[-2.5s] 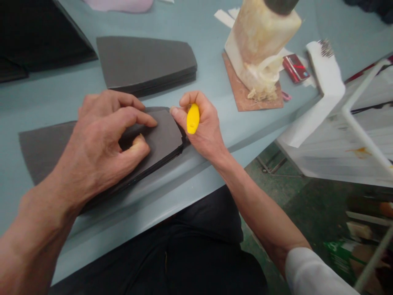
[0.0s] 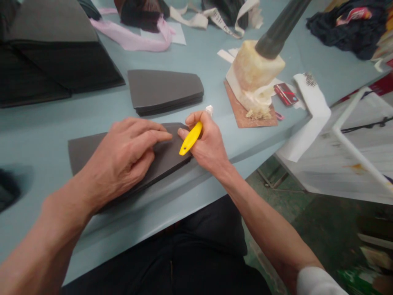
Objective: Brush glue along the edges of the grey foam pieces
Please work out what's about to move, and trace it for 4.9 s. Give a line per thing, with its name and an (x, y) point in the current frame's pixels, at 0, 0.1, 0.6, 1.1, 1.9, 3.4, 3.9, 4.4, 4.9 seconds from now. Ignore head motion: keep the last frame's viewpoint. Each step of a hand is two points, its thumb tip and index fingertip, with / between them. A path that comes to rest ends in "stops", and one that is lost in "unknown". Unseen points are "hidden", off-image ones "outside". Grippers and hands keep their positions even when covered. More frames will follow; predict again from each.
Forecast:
yellow-handled glue brush: (195, 134) (195, 134) (191, 137) (188, 138) (189, 138) (184, 149) (179, 145) (156, 156) (153, 155)
stack of grey foam pieces: (132, 160) (140, 165) (134, 167) (127, 168) (121, 168) (120, 166) (126, 165) (128, 161) (127, 161)
left hand: (151, 145)/(171, 141) (130, 141)/(147, 130) (42, 169)/(42, 151) (150, 159)/(156, 143) (161, 159)/(163, 134) (140, 165)/(139, 137) (139, 164)/(140, 138) (137, 164)/(140, 137) (133, 164)/(131, 136)
right hand: (179, 132)/(187, 126) (179, 133)/(187, 127) (173, 135)/(182, 132) (171, 137)/(179, 133) (174, 135)/(179, 130) (170, 142)/(173, 142) (166, 141)/(163, 140) (148, 152)/(138, 149) (149, 153)/(137, 147)

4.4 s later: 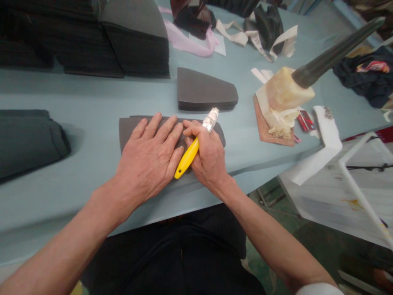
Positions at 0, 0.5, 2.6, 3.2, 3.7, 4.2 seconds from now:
yellow-handled glue brush: (195, 145) (193, 144) (235, 140) (225, 147) (225, 145) (226, 143)
stack of grey foam pieces: (170, 143) (170, 144) (175, 150) (171, 151) (172, 149) (167, 151)
left hand: (182, 148)/(182, 125) (177, 147)/(174, 123) (91, 153)/(125, 130) (93, 153)/(117, 131) (115, 158)/(117, 136) (129, 160)/(116, 136)
right hand: (189, 140)/(182, 135) (189, 141)/(182, 133) (228, 128)/(222, 123) (217, 137)/(217, 132) (217, 134)/(215, 133) (217, 131)/(215, 132)

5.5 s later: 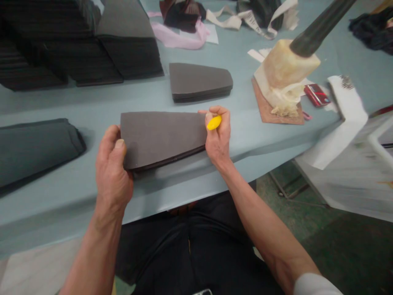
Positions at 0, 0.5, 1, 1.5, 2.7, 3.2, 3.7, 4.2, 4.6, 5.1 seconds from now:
yellow-handled glue brush: (215, 122) (216, 122) (211, 150) (205, 147) (183, 146) (177, 144) (180, 142) (181, 144) (181, 148) (254, 126)
right hand: (210, 114)/(210, 112) (212, 114)/(210, 112) (181, 161)/(197, 148) (172, 168)/(191, 148) (143, 174)/(163, 149) (139, 170)/(157, 146) (144, 169)/(159, 141) (149, 169)/(162, 141) (148, 173)/(162, 147) (246, 111)/(237, 106)

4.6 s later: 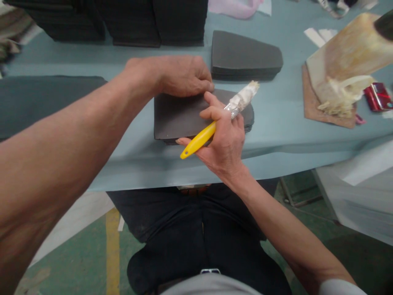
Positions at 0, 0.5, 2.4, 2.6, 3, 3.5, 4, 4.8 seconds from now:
yellow-handled glue brush: (219, 122) (312, 111) (270, 123) (267, 124) (267, 123) (268, 124) (265, 124) (263, 124)
left hand: (211, 85)/(194, 98) (146, 66)/(148, 56) (243, 85)/(232, 78) (247, 88)/(229, 93) (252, 89)/(229, 103) (251, 93)/(223, 104) (254, 91)/(223, 103) (245, 94)/(222, 106)
right hand: (179, 143)/(199, 117) (312, 88)/(294, 85) (235, 137)/(257, 116) (232, 135)/(253, 116) (232, 134)/(255, 115) (232, 137)/(256, 114) (230, 134)/(254, 114) (229, 130)/(252, 113)

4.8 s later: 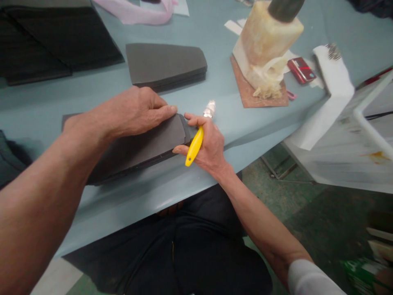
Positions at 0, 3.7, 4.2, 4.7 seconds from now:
stack of grey foam pieces: (127, 147) hidden (143, 146) (126, 140)

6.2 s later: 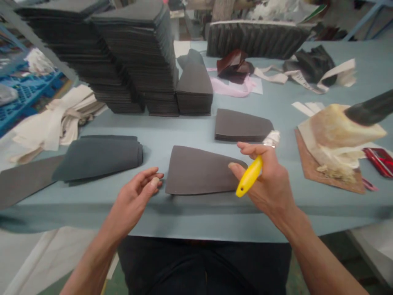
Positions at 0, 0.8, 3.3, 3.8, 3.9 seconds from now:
yellow-handled glue brush: (257, 166) (220, 161) (216, 174) (218, 181) (219, 180)
stack of grey foam pieces: (204, 171) (202, 174) (202, 196) (203, 203) (203, 203)
left hand: (161, 176)/(159, 170) (162, 182)/(168, 177) unknown
right hand: (229, 165)/(243, 153) (204, 164)/(212, 155) (200, 186)/(205, 170) (203, 198)/(205, 175) (203, 198)/(206, 175)

